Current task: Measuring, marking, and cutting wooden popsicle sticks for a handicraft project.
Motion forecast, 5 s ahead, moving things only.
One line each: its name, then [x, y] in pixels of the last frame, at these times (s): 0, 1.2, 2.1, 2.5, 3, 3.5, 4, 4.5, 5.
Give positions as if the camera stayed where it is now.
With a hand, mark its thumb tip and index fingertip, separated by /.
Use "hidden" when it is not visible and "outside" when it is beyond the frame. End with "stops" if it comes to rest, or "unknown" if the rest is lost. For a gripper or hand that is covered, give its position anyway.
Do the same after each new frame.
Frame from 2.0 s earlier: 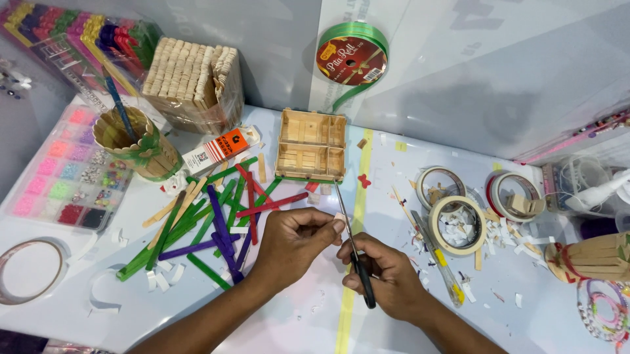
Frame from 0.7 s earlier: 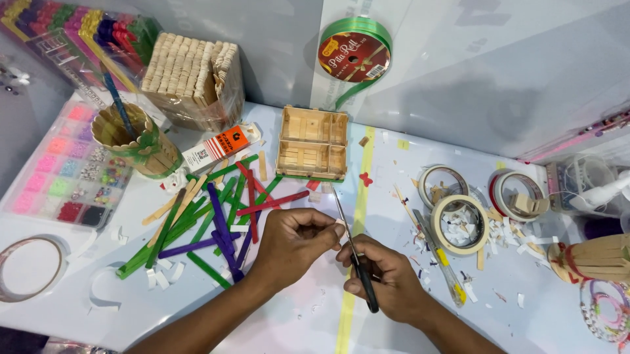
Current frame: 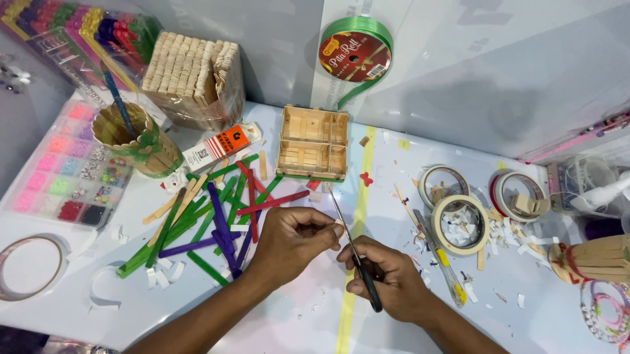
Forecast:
black-handled scissors: [354, 253] [353, 254] [353, 254] [353, 254] [352, 252] [386, 226] [374, 215] [379, 203] [379, 199]
small piece of wooden popsicle stick: [340, 224] [342, 227] [340, 228] [339, 228] [339, 230] [343, 225] [348, 238] [348, 222] [346, 222]
left hand: [341, 228]/[342, 232] [343, 230]/[342, 236] [344, 231]/[343, 235] [342, 232]/[341, 236] [341, 235]/[341, 237] [344, 230]/[345, 225] [347, 242]/[349, 203] [346, 226]/[347, 227] [338, 220]/[345, 224]
right hand: [347, 286]/[340, 263] [345, 286]/[339, 262] [345, 288]/[339, 261] [345, 290]/[339, 262] [345, 291]/[340, 262] [363, 248]/[370, 243] [351, 239]/[359, 231] [353, 224]/[362, 218] [353, 222]/[362, 213]

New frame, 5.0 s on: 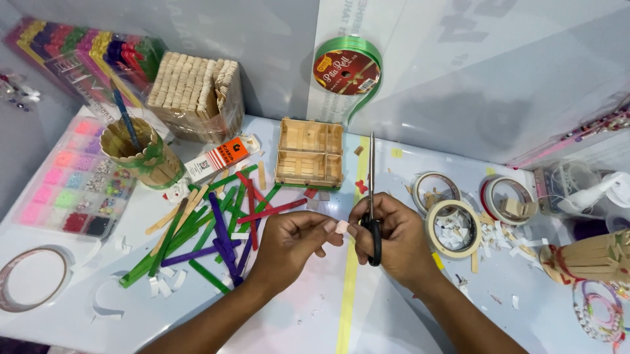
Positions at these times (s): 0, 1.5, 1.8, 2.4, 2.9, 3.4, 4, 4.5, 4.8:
black-handled scissors: [372, 205] [350, 252] [350, 252] [346, 249] [354, 242] [377, 234] [355, 258] [347, 253] [348, 252]
small piece of wooden popsicle stick: [342, 227] [340, 223] [340, 223] [335, 223] [320, 216] [317, 213] [332, 223] stops
left hand: [334, 226]/[341, 230] [336, 225]/[340, 228] [337, 226]/[340, 229] [335, 225]/[337, 230] [318, 217]/[325, 220] [316, 215]/[323, 218] [335, 225]/[335, 231] [336, 227]/[338, 229] [337, 228]/[341, 230]
right hand: [349, 227]/[357, 219] [330, 272]/[338, 263] [329, 272]/[339, 263] [323, 274]/[340, 261] [332, 270]/[358, 234] [353, 255]/[369, 208] [335, 283]/[340, 268] [326, 276]/[333, 263] [327, 273]/[333, 262]

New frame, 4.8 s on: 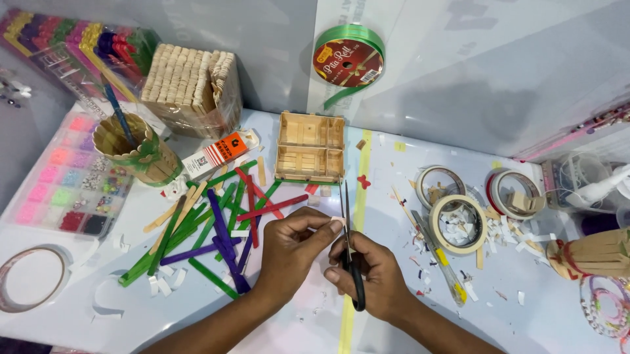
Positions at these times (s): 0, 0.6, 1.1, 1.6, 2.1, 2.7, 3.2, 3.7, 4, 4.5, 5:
right hand: [328, 272]/[335, 260] [326, 272]/[338, 264] [330, 275]/[341, 267] [335, 279]/[345, 270] [339, 283]/[349, 271] [341, 284]/[349, 271] [328, 274]/[342, 263] [333, 284]/[339, 268] [334, 284]/[340, 268] [334, 285]/[342, 270] [338, 290]/[346, 274]

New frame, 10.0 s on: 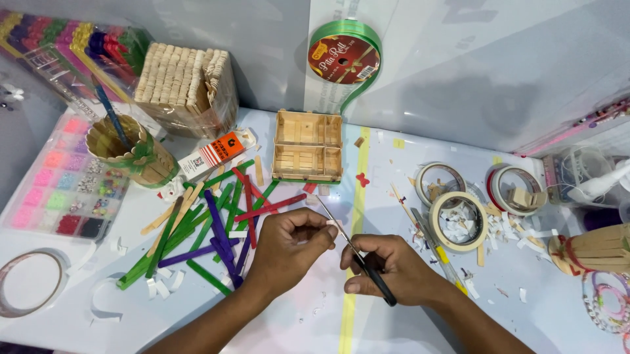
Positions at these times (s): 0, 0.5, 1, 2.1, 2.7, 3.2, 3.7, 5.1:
left hand: [335, 230]/[336, 234] [334, 225]/[335, 230] [336, 227]/[335, 235] [336, 225]/[337, 228] [335, 224]/[336, 228] [333, 223]/[334, 226] [334, 225]/[327, 210] [333, 237]/[319, 182]
right hand: [344, 287]/[345, 271] [339, 283]/[342, 270] [340, 279]/[339, 266] [336, 274]/[340, 264] [334, 276]/[342, 265] [337, 274]/[347, 262] [342, 281]/[347, 271] [347, 292]/[345, 274]

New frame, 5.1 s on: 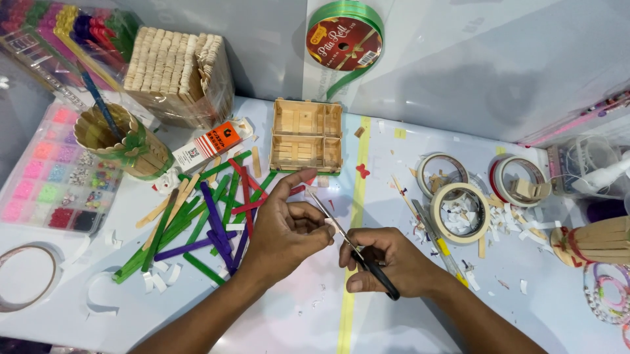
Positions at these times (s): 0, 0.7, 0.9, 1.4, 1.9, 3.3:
black-handled scissors: [352, 247] [351, 246] [351, 246] [351, 241] [349, 241] [378, 205]
small piece of wooden popsicle stick: [331, 223] [328, 223] [329, 223] [329, 218] [329, 218] [344, 230]
left hand: [333, 230]/[318, 173] [331, 229]/[318, 174] [331, 229]/[318, 174] [332, 222]/[317, 175] [332, 219]/[319, 187] [344, 233]/[334, 197]
right hand: [347, 286]/[345, 268] [344, 285]/[345, 268] [343, 284]/[346, 268] [339, 283]/[343, 264] [337, 279]/[341, 263] [351, 226]/[362, 223]

